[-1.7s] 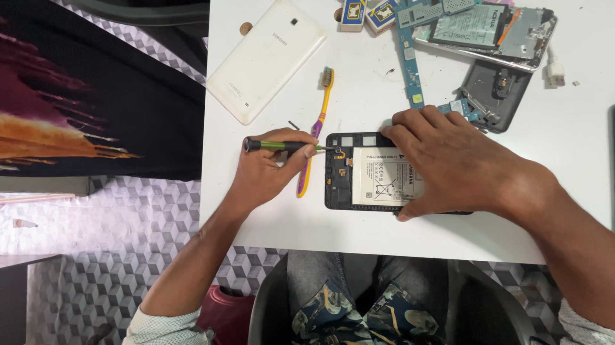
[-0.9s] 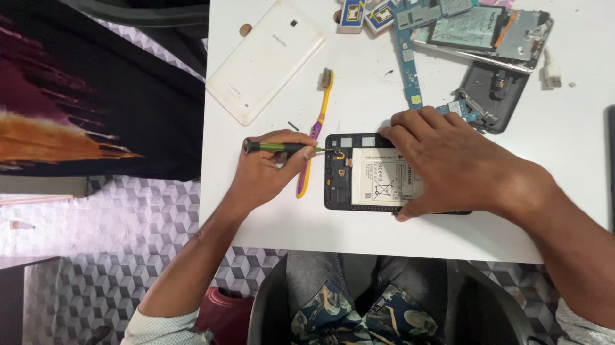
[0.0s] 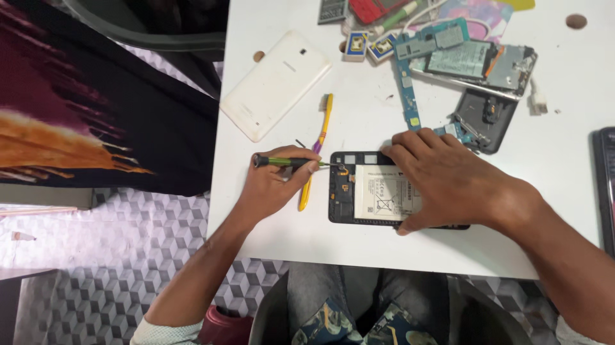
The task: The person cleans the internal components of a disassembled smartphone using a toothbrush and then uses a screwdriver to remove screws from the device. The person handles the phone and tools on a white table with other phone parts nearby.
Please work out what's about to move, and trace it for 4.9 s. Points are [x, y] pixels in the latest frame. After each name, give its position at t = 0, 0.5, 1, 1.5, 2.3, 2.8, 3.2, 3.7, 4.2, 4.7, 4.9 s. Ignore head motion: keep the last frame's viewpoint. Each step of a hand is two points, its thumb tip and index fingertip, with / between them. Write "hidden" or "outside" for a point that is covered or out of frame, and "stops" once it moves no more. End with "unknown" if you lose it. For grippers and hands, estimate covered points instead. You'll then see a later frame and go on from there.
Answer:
green and black screwdriver: [291, 162] [302, 155] [304, 155] [302, 148] [262, 124] [257, 122] [258, 123] [258, 120] [259, 119] [238, 134] [267, 142]
opened black phone with white battery: [399, 190] [402, 188] [402, 187] [402, 184] [404, 177] [402, 173] [398, 176] [401, 174] [403, 174] [409, 182] [409, 182]
left hand: [318, 165]/[320, 157] [322, 160]/[325, 154] [326, 161]/[328, 156] [325, 156]/[328, 151] [277, 115]/[271, 108] [271, 114]/[266, 107] [275, 115]/[268, 105] [274, 113]/[267, 105] [274, 113]/[268, 105] [258, 119]/[252, 113] [293, 136]/[295, 130]
right hand: [408, 234]/[390, 149] [410, 232]/[388, 142] [412, 231]/[389, 144] [410, 229]/[390, 140] [354, 171]/[351, 128] [350, 151]/[347, 131] [341, 142]/[342, 132] [342, 156]/[344, 138] [344, 146]/[345, 132] [380, 96]/[404, 107] [375, 184]/[373, 117]

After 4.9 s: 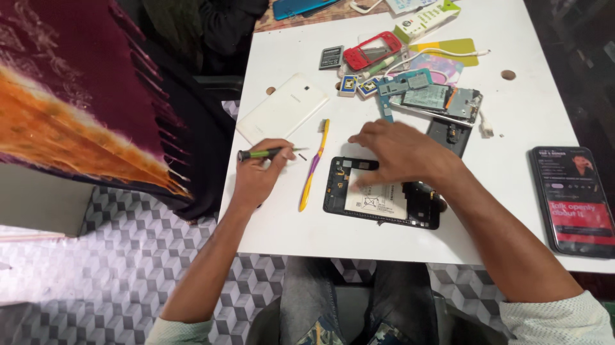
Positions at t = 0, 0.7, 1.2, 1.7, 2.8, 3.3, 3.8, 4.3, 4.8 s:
green and black screwdriver: [269, 153] [297, 169] stops
left hand: [290, 149]/[291, 146] [317, 173]/[321, 167] [318, 177]/[321, 170] stops
right hand: [354, 189]/[352, 139] [361, 224]/[344, 159] [360, 226]/[346, 159] [361, 226]/[345, 161] [358, 228]/[342, 162] stops

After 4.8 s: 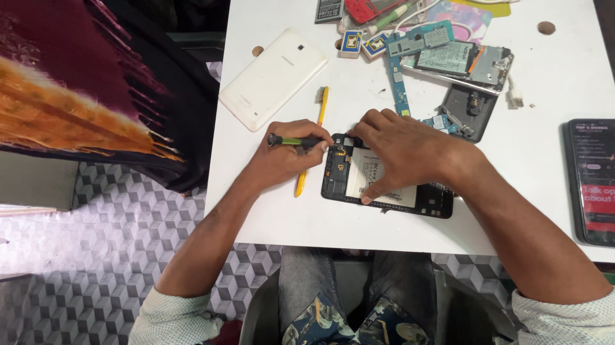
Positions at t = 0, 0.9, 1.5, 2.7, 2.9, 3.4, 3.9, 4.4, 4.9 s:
green and black screwdriver: [301, 142] [303, 145] [316, 155] [294, 140] [297, 144] [295, 154] stops
left hand: [324, 149]/[326, 143] [325, 149]/[332, 142] [335, 157]/[337, 145] [315, 129]/[312, 114] [321, 137]/[321, 126] [321, 154]/[320, 147] stops

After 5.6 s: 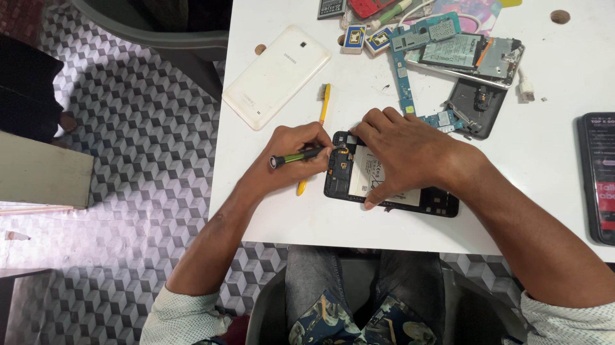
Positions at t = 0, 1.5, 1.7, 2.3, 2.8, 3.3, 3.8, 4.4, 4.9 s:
opened black phone with white battery: [392, 174] [393, 174] [394, 176] [404, 179] [402, 178] stops
left hand: [329, 153]/[327, 148] [328, 155]/[325, 150] [326, 155]/[323, 150] [332, 150]/[339, 135] [333, 155]/[337, 149] stops
right hand: [374, 217]/[358, 132] [376, 217]/[360, 132] [375, 218]/[359, 132] [424, 240]/[464, 158] [420, 222]/[450, 159] stops

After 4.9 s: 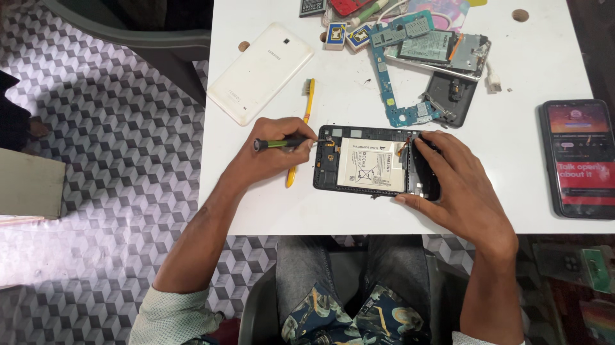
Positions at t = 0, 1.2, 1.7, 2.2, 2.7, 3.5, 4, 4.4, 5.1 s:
green and black screwdriver: [286, 143] [290, 143] [289, 143] [290, 144] [292, 143] [256, 124] stops
yellow and purple toothbrush: [302, 131] [302, 131] [302, 131] [302, 131] [302, 131] [302, 131] [302, 131] [302, 130] [289, 165]
left hand: [311, 147]/[314, 139] [316, 147]/[317, 139] [315, 148]/[316, 140] [315, 146]/[317, 139] [317, 147]/[318, 139] [277, 112]/[283, 104] [268, 122]/[283, 108] [308, 144]/[296, 132] [283, 184]/[291, 161]

